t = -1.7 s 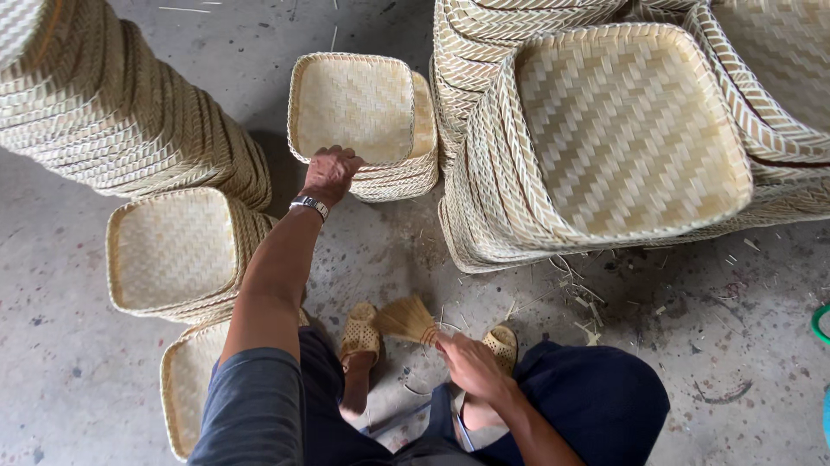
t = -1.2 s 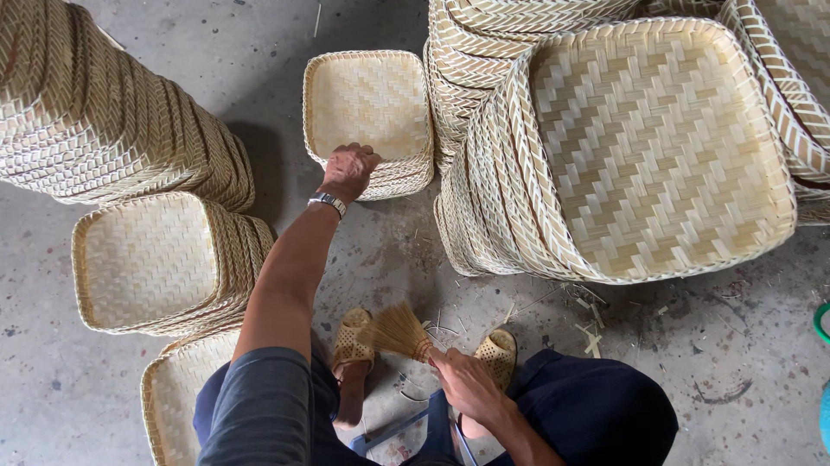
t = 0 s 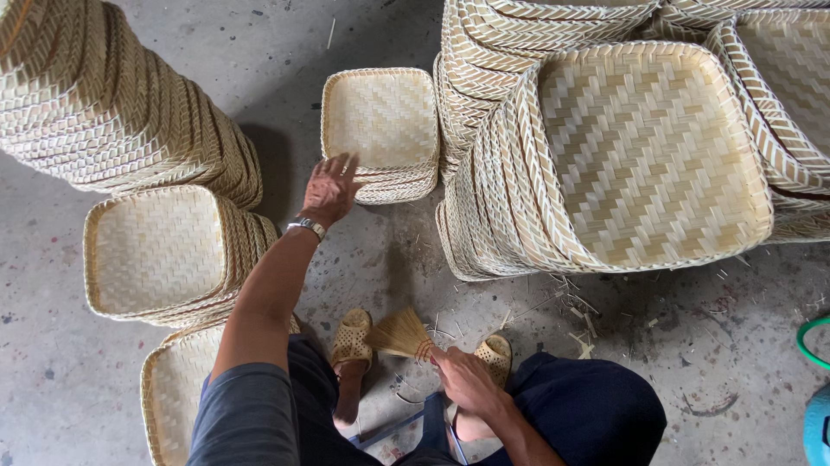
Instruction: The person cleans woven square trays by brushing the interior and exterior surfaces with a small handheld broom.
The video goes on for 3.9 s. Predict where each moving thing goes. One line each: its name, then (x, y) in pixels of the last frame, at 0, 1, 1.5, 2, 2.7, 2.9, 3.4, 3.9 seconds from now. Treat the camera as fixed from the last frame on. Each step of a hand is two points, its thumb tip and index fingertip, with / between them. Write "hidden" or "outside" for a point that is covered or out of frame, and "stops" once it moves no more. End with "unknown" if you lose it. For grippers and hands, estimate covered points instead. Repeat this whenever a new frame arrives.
small straw hand broom: (411, 340) (409, 337) (424, 345) (427, 364) (405, 312) (295, 279) (348, 275) (403, 179)
square woven bamboo tray: (184, 392) (184, 392) (184, 392) (212, 402) outside outside (248, 322) (329, 299)
left hand: (362, 183)/(355, 153) (349, 189)/(328, 159) (190, 345)/(147, 347) (227, 429)/(190, 451) outside outside (168, 285)/(163, 254) (255, 276)/(245, 249)
right hand: (438, 370)/(436, 352) (436, 364)/(434, 351) (453, 367)/(449, 356) (455, 377)/(451, 363) (443, 347)/(443, 326) (371, 338)/(368, 299) (415, 298)/(412, 280) (442, 261)/(440, 233)

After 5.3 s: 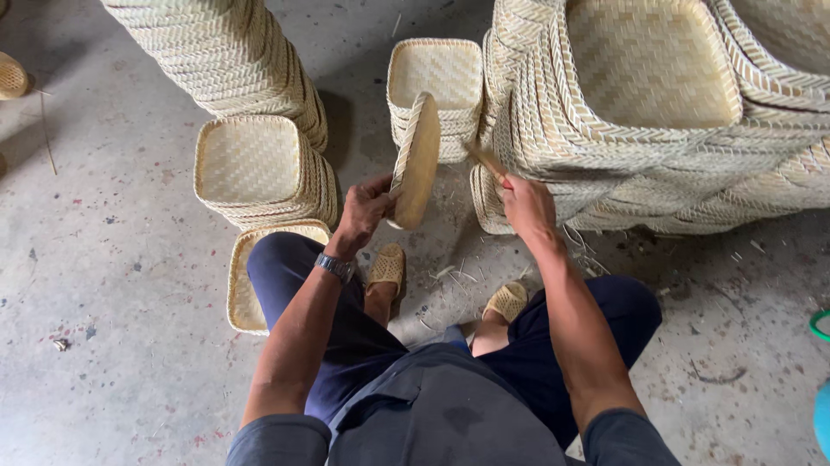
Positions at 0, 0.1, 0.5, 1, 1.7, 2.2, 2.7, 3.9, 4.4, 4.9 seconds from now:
small straw hand broom: (486, 162) (469, 117) (451, 123) (379, 146) (452, 261) (438, 246) (438, 241) (437, 252) (434, 265) (441, 277)
square woven bamboo tray: (415, 160) (415, 156) (380, 136) (360, 111) (365, 96) (419, 26) (438, 45) (442, 62) stops
square woven bamboo tray: (253, 278) (253, 278) (253, 278) (253, 278) (253, 278) (253, 278) (253, 278) (253, 278) (257, 238) (230, 279)
left hand: (398, 186)/(404, 174) (395, 188)/(400, 174) (350, 174)/(355, 158) (359, 169)/(356, 160) (352, 136)/(353, 125) (415, 99)/(427, 88) (400, 104)/(415, 100) (275, 216)/(242, 210) (288, 308)/(241, 316) (224, 327)/(219, 332)
right hand: (502, 185)/(500, 180) (491, 176)/(493, 161) (495, 184)/(492, 168) (447, 209)/(433, 197) (480, 283)/(477, 272) (466, 270)/(462, 262) (463, 267)/(461, 257) (465, 273)/(459, 256) (466, 283)/(461, 269) (474, 292)/(470, 281)

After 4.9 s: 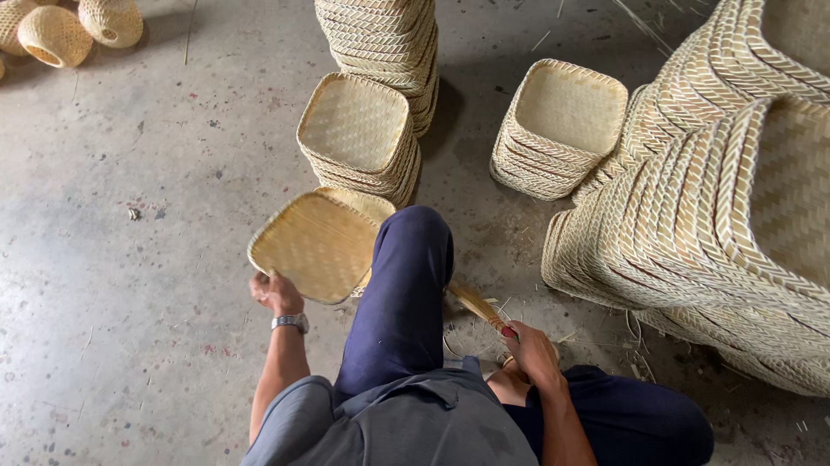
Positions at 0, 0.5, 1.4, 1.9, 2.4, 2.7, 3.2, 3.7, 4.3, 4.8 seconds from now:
small straw hand broom: (482, 309) (527, 207) (547, 223) (637, 175) (583, 193) (496, 223) (563, 270) (550, 263) (637, 154) (787, 231)
square woven bamboo tray: (315, 247) (378, 90) (513, 147) (514, 213) (509, 244) (495, 250) (522, 191) (500, 162) (521, 181) (491, 177)
left hand: (270, 264)/(264, 266) (305, 100)/(303, 80) (452, 130)/(458, 112) (454, 155)/(462, 153) (485, 202)/(489, 197) (488, 209)/(500, 208) (470, 189)/(484, 174) (445, 151)/(450, 149) (460, 172)/(466, 167) (431, 169)/(437, 167)
right hand: (509, 339)/(510, 327) (545, 263)/(556, 244) (578, 256)/(572, 256) (609, 238)/(630, 237) (539, 259)/(556, 264) (502, 287)/(522, 277) (561, 266)/(564, 260) (563, 283)/(560, 280) (609, 234)/(618, 216) (633, 279)/(668, 269)

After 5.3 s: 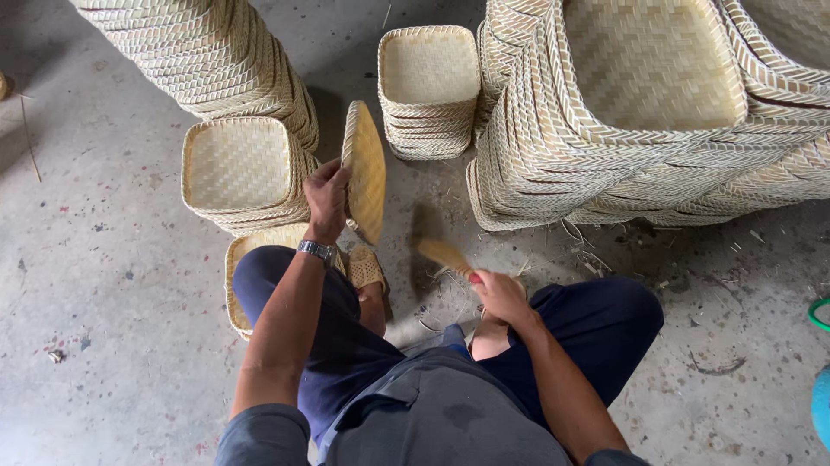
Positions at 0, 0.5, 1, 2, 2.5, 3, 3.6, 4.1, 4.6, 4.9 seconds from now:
small straw hand broom: (451, 259) (428, 260) (423, 254) (418, 259) (425, 274) (422, 262) (407, 212) (354, 198) (440, 108) (432, 104)
square woven bamboo tray: (364, 172) (401, 45) (422, 51) (431, 59) stops
square woven bamboo tray: (236, 164) (236, 164) (236, 164) (236, 164) (244, 172) (241, 165) (321, 116) (341, 116) (355, 135) (359, 144)
left hand: (345, 165)/(345, 157) (396, 96)/(399, 90) (399, 98)/(406, 94) (301, 203)/(288, 197) (280, 215)/(284, 211) (259, 179)/(252, 181) (260, 126)/(272, 117) (289, 149)/(303, 152) (333, 172)/(331, 159) (373, 213)/(385, 198)
right hand: (474, 282)/(475, 274) (452, 284)/(450, 278) (444, 280)/(447, 272) (445, 282)/(444, 275) (451, 285)/(450, 286) (454, 282)/(447, 269) (446, 224)/(425, 217) (414, 233)/(404, 221) (482, 184)/(480, 167) (486, 159)/(488, 139)

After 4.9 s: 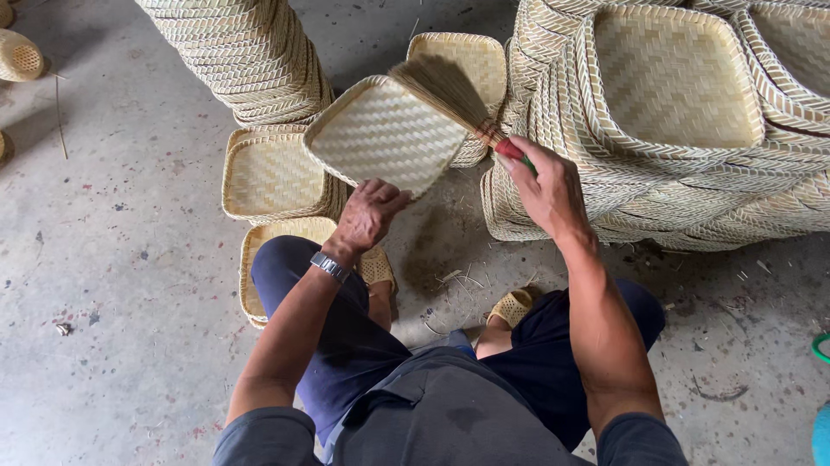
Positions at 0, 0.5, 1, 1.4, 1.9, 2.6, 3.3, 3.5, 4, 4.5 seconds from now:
small straw hand broom: (460, 104) (502, 84) (484, 98) (385, 163) (411, 222) (515, 104) (502, 98) (517, 117) (461, 236) (436, 234)
square woven bamboo tray: (385, 138) (420, 154) (424, 193) (413, 168) (383, 152) (426, 173) (407, 166) (392, 163) (378, 89) (452, 32)
left hand: (393, 205)/(405, 191) (433, 248)/(453, 227) (356, 177)/(369, 175) (351, 169)/(360, 165) (342, 166)/(335, 147) (402, 188)/(407, 170) (347, 179)/(354, 185) (345, 176)/(346, 166) (350, 105)/(354, 100) (432, 77)/(444, 76)
right hand: (506, 159)/(510, 141) (487, 156)/(504, 153) (493, 167)/(511, 156) (421, 210)/(417, 200) (432, 243)/(423, 236) (498, 167)/(494, 164) (503, 181)/(522, 172) (483, 194)/(503, 176) (484, 281)/(488, 253) (471, 275)/(469, 245)

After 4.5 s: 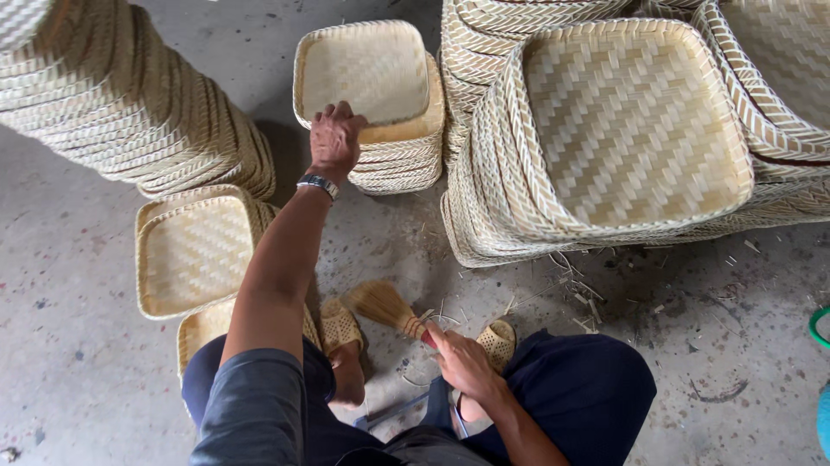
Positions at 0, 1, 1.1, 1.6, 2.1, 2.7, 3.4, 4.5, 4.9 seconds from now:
small straw hand broom: (393, 313) (392, 321) (395, 325) (398, 328) (402, 314) (327, 299) (314, 252) (439, 197) (358, 239)
square woven bamboo tray: (362, 75) (377, 96) stops
square woven bamboo tray: (196, 256) (196, 256) (196, 256) (201, 246) (171, 256) (250, 220) (284, 224) (352, 281) (347, 259)
left hand: (351, 130)/(365, 125) (356, 168)/(364, 137) (329, 194)/(339, 165) (211, 294)/(162, 304) (193, 260)/(196, 262) (167, 232)/(180, 224) (222, 242)/(233, 232) (243, 280)/(268, 279) (248, 264)/(263, 253)
right hand: (441, 355)/(432, 320) (435, 358)/(426, 330) (432, 360)/(425, 330) (436, 363)/(431, 331) (433, 352)/(431, 327) (384, 312)/(375, 315) (409, 330)/(394, 302) (443, 296)/(454, 274) (403, 289)/(401, 269)

